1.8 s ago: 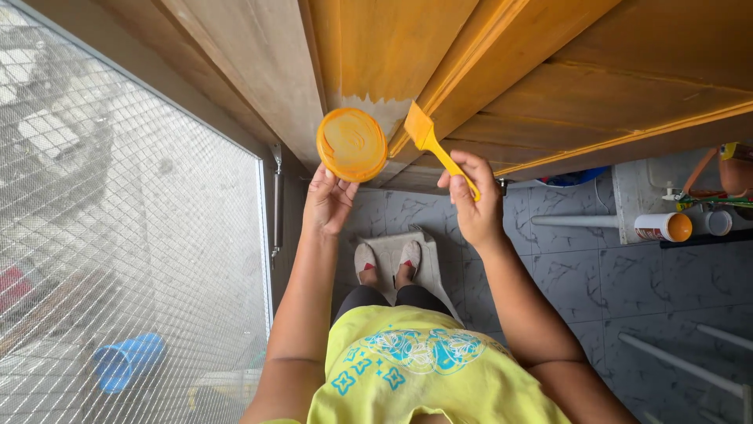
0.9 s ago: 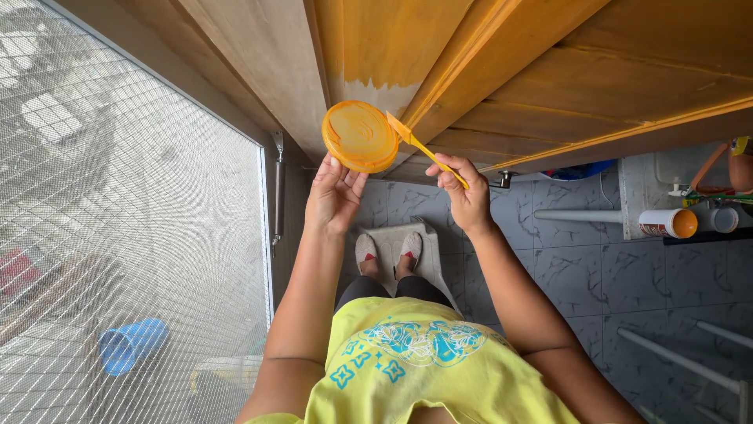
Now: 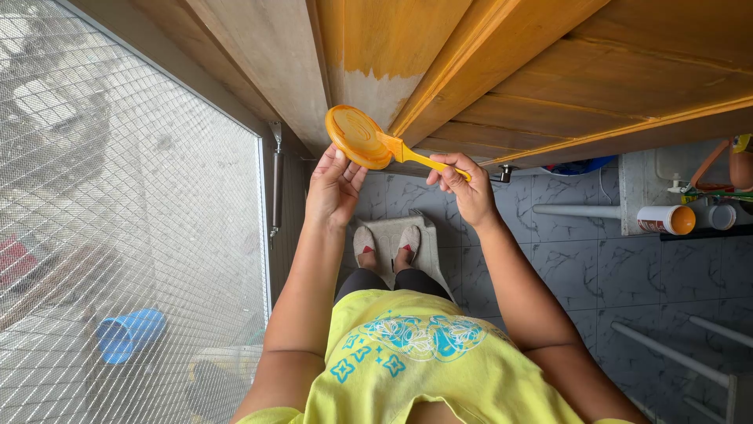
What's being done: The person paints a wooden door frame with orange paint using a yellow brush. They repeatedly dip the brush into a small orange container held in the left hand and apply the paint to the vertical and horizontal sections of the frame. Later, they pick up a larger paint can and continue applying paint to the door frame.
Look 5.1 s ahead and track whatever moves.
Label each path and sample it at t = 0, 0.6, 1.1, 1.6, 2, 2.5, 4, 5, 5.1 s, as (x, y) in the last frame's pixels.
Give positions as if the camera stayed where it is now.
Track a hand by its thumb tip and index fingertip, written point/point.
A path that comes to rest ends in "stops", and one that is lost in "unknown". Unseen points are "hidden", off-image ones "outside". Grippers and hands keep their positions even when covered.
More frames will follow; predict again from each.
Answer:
round orange paint lid: (358, 137) (356, 136) (356, 138) (353, 151) (366, 153) (362, 161) (348, 161) (342, 167) (345, 167)
yellow paintbrush: (415, 157) (411, 167) (410, 165) (409, 133) (416, 125) (402, 148) (370, 125) (373, 149) (383, 137)
left hand: (339, 150)/(346, 139) (353, 152)/(355, 146) (359, 161)/(359, 154) (344, 166)/(347, 160) (354, 166)/(359, 159) (349, 175)/(354, 167) (338, 177)/(344, 168) (328, 183)/(333, 173) (329, 182)/(334, 173)
right hand: (446, 170)/(432, 161) (444, 165)/(428, 164) (449, 155)/(431, 158) (424, 181)/(420, 157) (406, 167)/(398, 148) (391, 185)/(389, 164) (360, 159)/(354, 138) (369, 190)/(365, 179) (382, 189)/(381, 176)

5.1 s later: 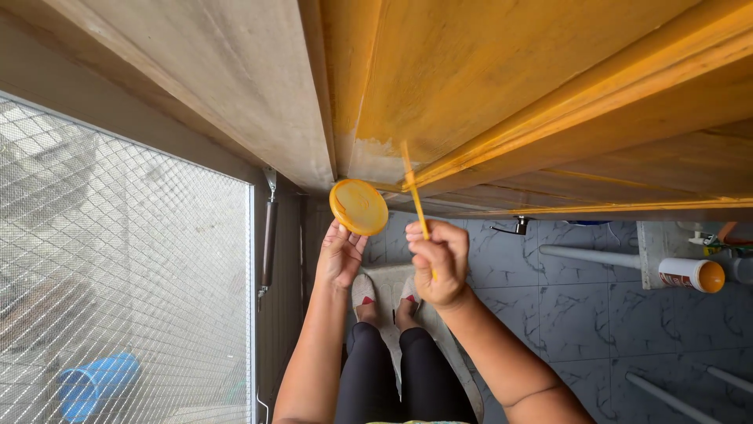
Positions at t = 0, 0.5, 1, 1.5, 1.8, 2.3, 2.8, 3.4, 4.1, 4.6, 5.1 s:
yellow paintbrush: (416, 198) (413, 193) (406, 167) (402, 189) (386, 190) (417, 188) (434, 188) (407, 193) (407, 196) (401, 206) (394, 206)
left hand: (342, 223)/(347, 213) (341, 225)/(346, 216) (341, 227)/(344, 215) (337, 221)/(341, 211) (338, 224)/(342, 213) (342, 222)/(347, 213) (347, 221)/(351, 211) (347, 220)/(352, 210) (338, 215)/(343, 202) (346, 231)/(345, 222) (364, 242)/(363, 235)
right hand: (415, 256)/(413, 240) (427, 234)/(429, 202) (405, 203)/(389, 203) (403, 228)/(386, 236) (388, 217)/(377, 227) (416, 214)/(402, 221) (433, 217)/(418, 224) (409, 219)/(397, 228) (415, 227)/(403, 225) (419, 232)/(417, 215) (416, 219)/(404, 211)

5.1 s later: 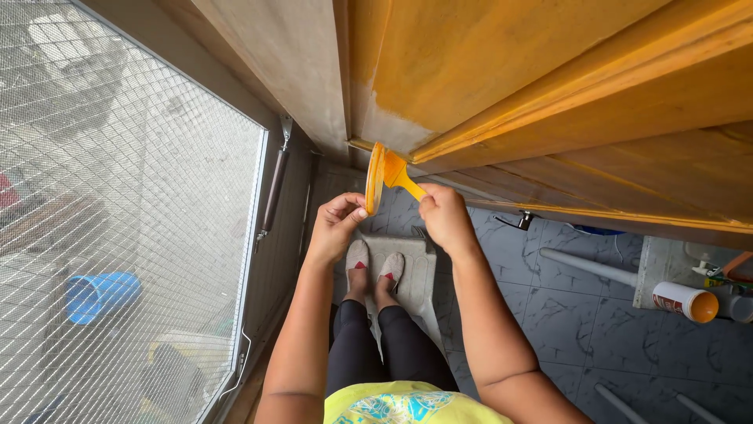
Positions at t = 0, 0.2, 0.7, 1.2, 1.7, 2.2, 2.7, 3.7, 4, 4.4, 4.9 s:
round orange paint lid: (375, 178) (378, 181) (374, 184) (366, 183) (353, 178) (351, 179) stops
yellow paintbrush: (404, 180) (406, 178) (404, 175) (398, 183) (399, 189) (397, 176) (401, 126) (408, 126) (388, 146) (391, 131) (400, 137)
left hand: (367, 211)/(368, 204) (369, 214)/(371, 207) (365, 215)/(367, 208) (358, 211)/(361, 205) (348, 201)/(347, 195) (347, 204)/(347, 197) (342, 210)/(340, 203) stops
right hand: (423, 197)/(413, 187) (427, 192)/(414, 187) (429, 191)/(420, 178) (427, 197)/(418, 184) (430, 207)/(418, 196) (413, 198)/(414, 180) (415, 164)/(414, 140) (416, 174)/(418, 150) (398, 181)/(396, 157) (401, 169)/(402, 147) (407, 170)/(409, 149)

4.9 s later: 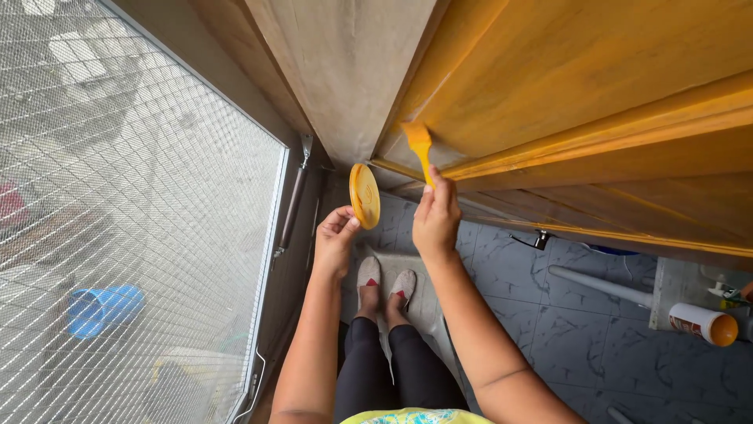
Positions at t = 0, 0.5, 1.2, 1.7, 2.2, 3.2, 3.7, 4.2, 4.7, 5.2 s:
yellow paintbrush: (422, 153) (439, 140) (400, 150) (409, 134) (407, 133) (443, 142) (404, 172) (404, 163) (417, 157) (438, 144)
right hand: (429, 185)/(432, 165) (438, 186)/(443, 161) (409, 185)/(410, 162) (420, 180)/(420, 156) (425, 184)/(421, 160) (453, 190)/(455, 165) (418, 201)/(417, 183) (407, 194)/(410, 176) (398, 192)/(410, 171) (409, 190)/(428, 165)

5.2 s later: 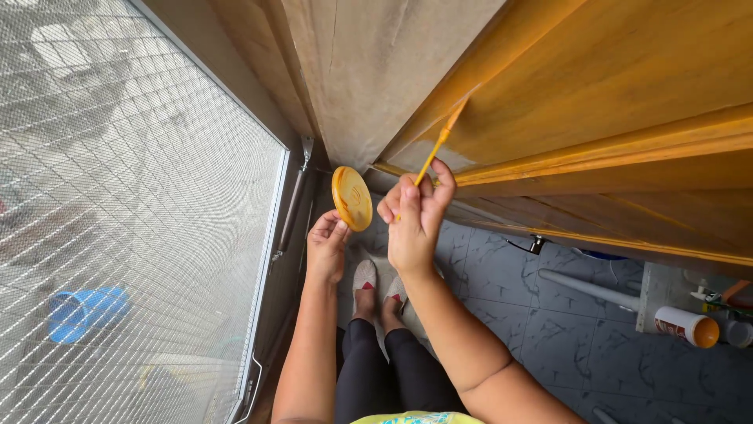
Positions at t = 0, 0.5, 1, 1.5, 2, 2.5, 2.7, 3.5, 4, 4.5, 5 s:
yellow paintbrush: (438, 145) (449, 127) (471, 130) (478, 134) (475, 140) (455, 121) (526, 96) (406, 160) (408, 157) (421, 150) (411, 173)
right hand: (409, 190)/(428, 165) (414, 184)/(436, 155) (422, 187)/(450, 156) (430, 198)/(457, 155) (437, 198)/(457, 159) (435, 164)/(449, 131) (467, 177)/(497, 131) (392, 196)/(399, 180) (389, 190)/(399, 173) (398, 195)/(410, 171) (388, 217)/(398, 193)

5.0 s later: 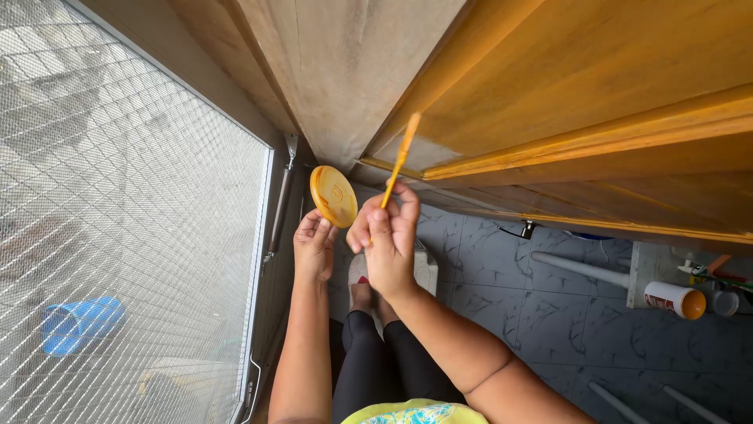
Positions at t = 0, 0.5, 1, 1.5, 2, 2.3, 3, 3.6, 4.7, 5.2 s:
round orange paint lid: (333, 196) (333, 201) (336, 202) (338, 201) (340, 201) (341, 204) (345, 203) (345, 205) (345, 206) (353, 207)
yellow paintbrush: (398, 166) (382, 168) (372, 163) (395, 157) (404, 191) (401, 166) (408, 172) (428, 183) (409, 193) (420, 189)
left hand: (326, 217)/(325, 211) (325, 222)/(325, 215) (329, 224)/(327, 216) (330, 222)/(329, 216) (332, 223)/(331, 216) (333, 225)/(331, 220) (335, 224)/(333, 218) (336, 227)/(335, 220) (336, 228)/(335, 221) (342, 228)/(341, 222)
right hand: (378, 212)/(387, 186) (373, 201)/(379, 186) (367, 190)/(374, 175) (385, 195)/(398, 173) (397, 227)/(415, 202) (392, 194)/(409, 175) (399, 199)/(416, 182) (424, 211)/(421, 197) (407, 217)/(399, 213) (421, 207)/(411, 202)

